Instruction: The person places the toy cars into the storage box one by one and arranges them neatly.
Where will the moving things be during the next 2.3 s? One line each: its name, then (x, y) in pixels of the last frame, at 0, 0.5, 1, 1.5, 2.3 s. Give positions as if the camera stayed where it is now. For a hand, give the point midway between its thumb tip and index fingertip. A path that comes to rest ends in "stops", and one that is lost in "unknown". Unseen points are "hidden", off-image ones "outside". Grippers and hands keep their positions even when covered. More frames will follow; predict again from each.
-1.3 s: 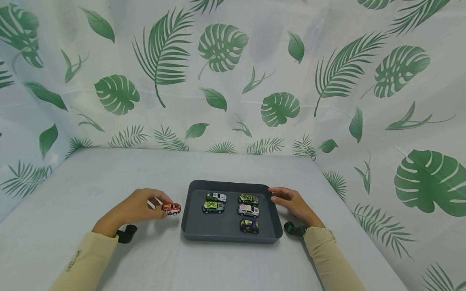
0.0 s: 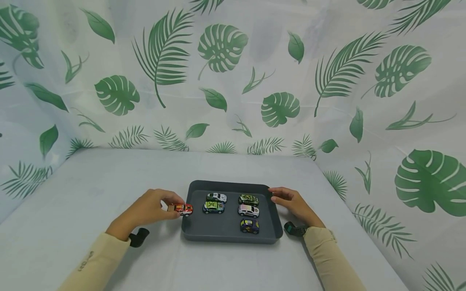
red toy car: (183, 209) (192, 211) (198, 212) (205, 216) (210, 222)
left hand: (191, 210) (199, 212) (205, 214) (211, 216) (216, 222)

